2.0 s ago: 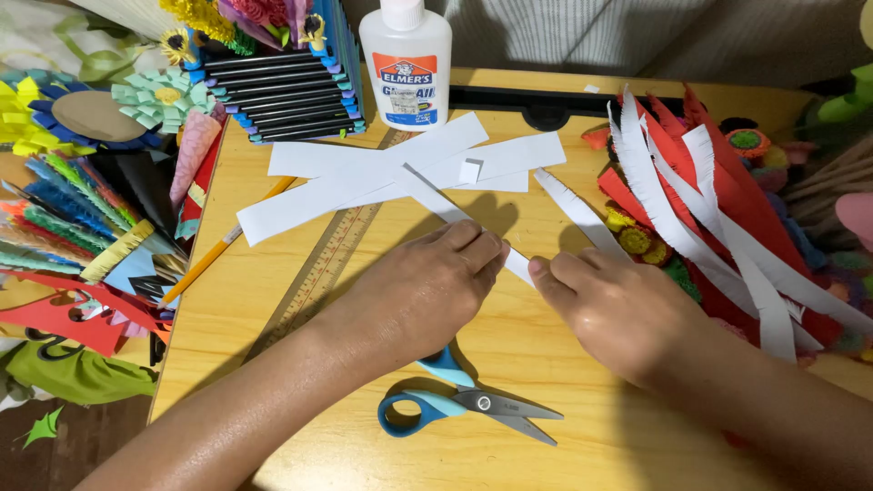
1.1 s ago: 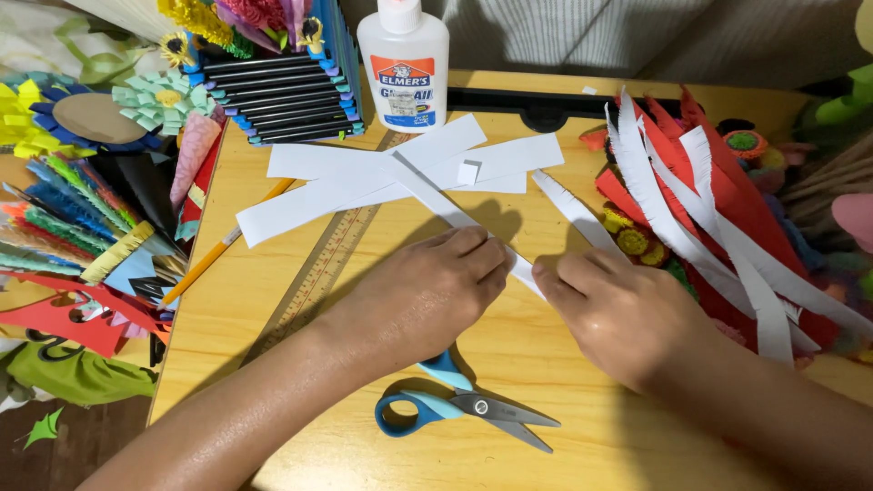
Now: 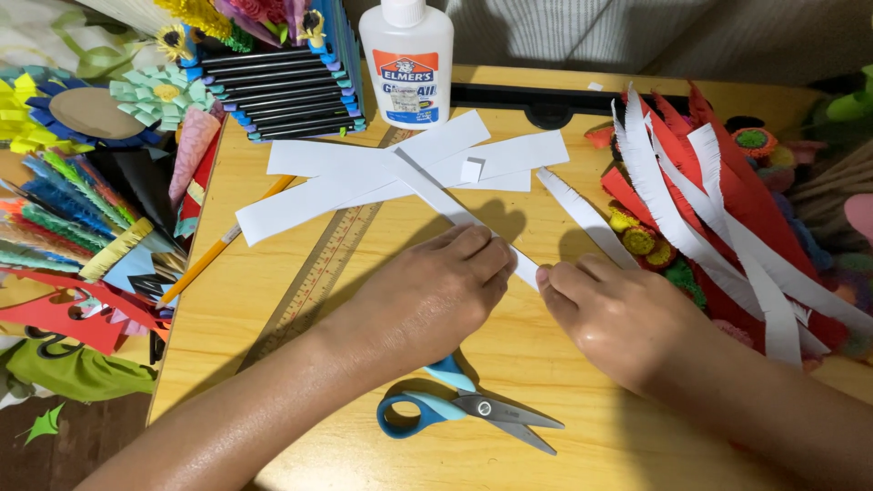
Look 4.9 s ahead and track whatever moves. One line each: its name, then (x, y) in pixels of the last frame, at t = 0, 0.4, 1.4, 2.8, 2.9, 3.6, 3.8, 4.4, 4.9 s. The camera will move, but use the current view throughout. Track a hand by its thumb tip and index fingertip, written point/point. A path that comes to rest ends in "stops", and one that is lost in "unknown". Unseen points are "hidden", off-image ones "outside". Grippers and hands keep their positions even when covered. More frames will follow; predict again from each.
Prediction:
long folded white paper strip: (516, 259) (489, 239) (500, 242) (487, 243) (483, 239) (477, 232) (474, 232) (474, 231) (483, 239)
left hand: (484, 281)/(505, 266) (501, 295)/(524, 282) (499, 301)/(538, 266) (507, 300)/(535, 282) (507, 300)/(532, 280) (499, 291)/(532, 259) (498, 290)/(532, 259) (496, 290)/(533, 259) (528, 307)/(557, 273)
right hand: (566, 293)/(556, 292) (566, 300)/(558, 288) (594, 303)/(580, 287) (570, 305)/(550, 281) (571, 301)/(550, 273) (586, 299)/(568, 278) (581, 304)/(565, 279) (583, 304)/(562, 281) (571, 301)/(568, 292)

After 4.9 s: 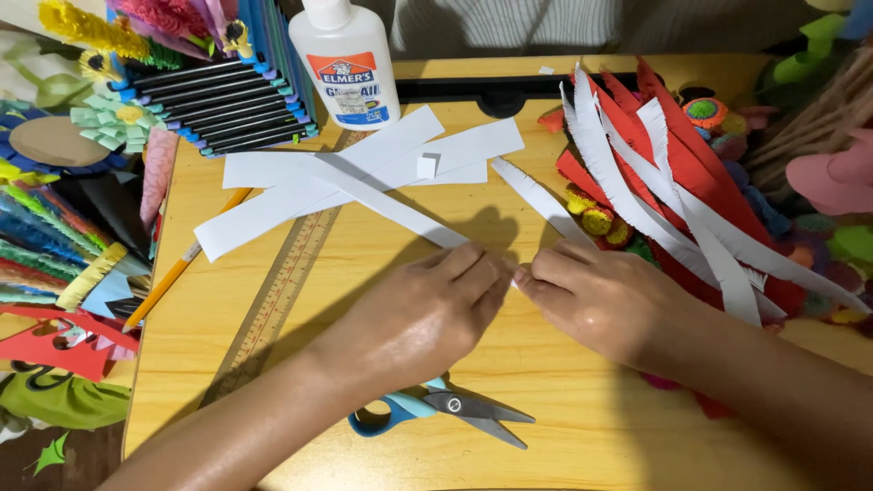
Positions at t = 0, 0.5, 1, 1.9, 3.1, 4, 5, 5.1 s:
long folded white paper strip: (436, 233) (428, 232) (431, 230) (382, 268) (620, 207) (683, 252) (713, 223) (710, 226)
blue-handled scissors: (438, 401) (438, 401) (438, 401) (438, 401) (438, 401) (438, 401) (445, 276) (445, 272)
left hand: (482, 297)/(508, 260) (465, 301)/(504, 258) (467, 297)/(505, 256) (464, 283)/(458, 279) (432, 245)/(451, 239) (406, 202)/(437, 182) (426, 320)/(397, 281) (452, 323)/(413, 277)
right hand: (531, 287)/(528, 277) (568, 293)/(519, 277) (580, 296)/(527, 282) (483, 282)/(503, 283) (471, 225)/(467, 199) (491, 230)/(507, 211) (520, 192)/(504, 179) (518, 188)/(504, 179)

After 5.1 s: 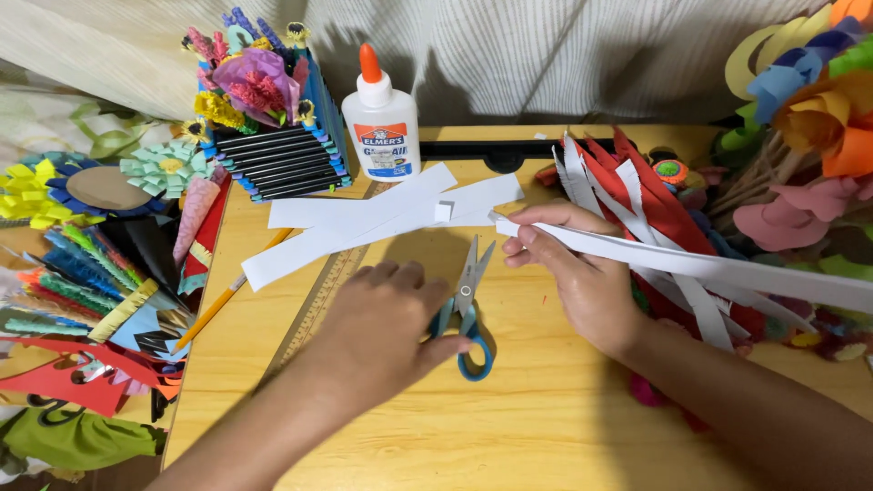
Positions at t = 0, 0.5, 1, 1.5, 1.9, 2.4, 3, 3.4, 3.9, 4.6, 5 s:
long folded white paper strip: (675, 259) (672, 292) (686, 293) (725, 254) (720, 255) (710, 261) (715, 263) (713, 271) (712, 280) stops
blue-handled scissors: (462, 301) (433, 302) (445, 273) (477, 244) (499, 270) (503, 280) (503, 283) (503, 286) stops
left hand: (470, 345)/(435, 305) (425, 341)/(408, 295) (416, 316)/(428, 271) (497, 295)/(493, 245) (520, 325)/(507, 276) (525, 336)/(495, 302) (507, 336)/(495, 303) (504, 337)/(494, 309) (500, 339)/(493, 319) (503, 342)/(495, 313) (506, 343)/(495, 317)
right hand: (525, 230)/(513, 223) (512, 248)/(504, 238) (519, 244)/(513, 233) (553, 210)/(548, 198) (550, 227)/(565, 212) (540, 241)/(559, 221) (537, 246)/(556, 226) (539, 247)/(558, 228) stops

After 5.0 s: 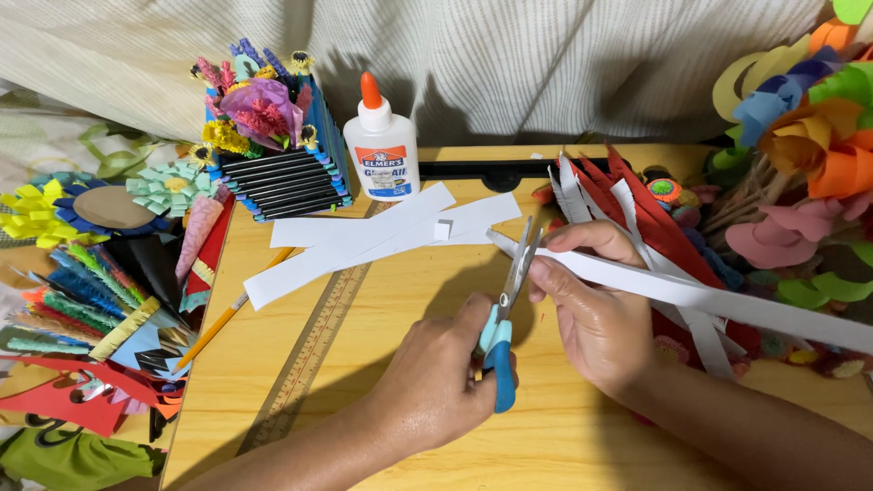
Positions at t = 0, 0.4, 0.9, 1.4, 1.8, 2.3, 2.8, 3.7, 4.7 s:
long folded white paper strip: (698, 297) (698, 297) (699, 302) (700, 297) (700, 296) (701, 297) (702, 295) (699, 280) (699, 285)
blue-handled scissors: (502, 310) (501, 310) (501, 308) (501, 308) (501, 307) (501, 307) (501, 309) (488, 295) (474, 265)
left hand: (503, 361)/(492, 336) (508, 366)/(488, 344) (508, 362)/(490, 339) (509, 364)/(492, 338) (497, 359)/(487, 337) (493, 358)/(487, 343) (509, 362)/(491, 341) (517, 353)/(504, 308) (443, 293)/(467, 245)
right hand: (538, 267)/(555, 251) (535, 268)/(552, 253) (535, 270)/(554, 254) (534, 268)/(553, 251) (535, 263)/(553, 247) (533, 263)/(552, 247) (534, 267)/(551, 249) (539, 260)/(552, 245) (545, 247)/(555, 230)

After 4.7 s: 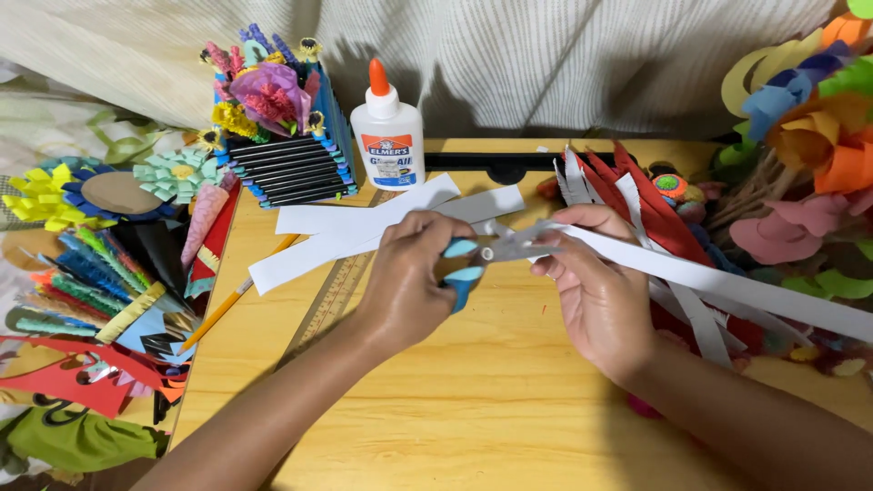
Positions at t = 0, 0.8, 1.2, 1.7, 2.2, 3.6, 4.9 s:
long folded white paper strip: (703, 278) (705, 270) (691, 283) (695, 280) (709, 262) (713, 281) (716, 277)
blue-handled scissors: (477, 255) (445, 187) (460, 226) (469, 231) (511, 285) (514, 293) (515, 295)
left hand: (446, 282)/(471, 235) (489, 225)/(465, 193) (515, 263)/(489, 233) (516, 274)/(494, 244) (543, 343)/(511, 301) (537, 337)/(502, 322) (539, 348)/(517, 316)
right hand: (549, 239)/(560, 222) (546, 231)/(552, 211) (523, 265)/(527, 245) (531, 247)/(536, 230) (557, 241)/(569, 223) (555, 246)/(566, 232) (554, 250)/(566, 234)

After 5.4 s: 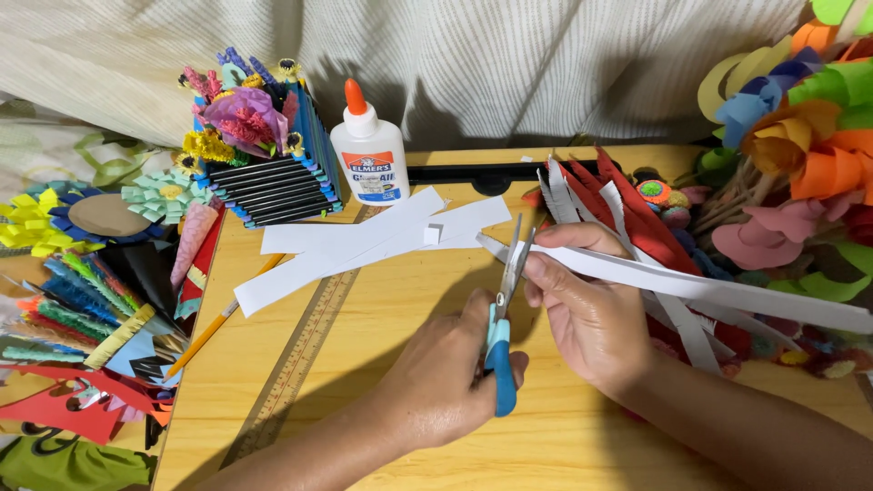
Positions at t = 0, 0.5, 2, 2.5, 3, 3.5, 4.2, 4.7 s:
left hand: (523, 362)/(496, 336) (525, 361)/(497, 337) (525, 360)/(502, 332) (525, 360)/(498, 339) (523, 359)/(499, 333) (524, 362)/(496, 340) (512, 355)/(502, 335) (507, 354)/(502, 336)

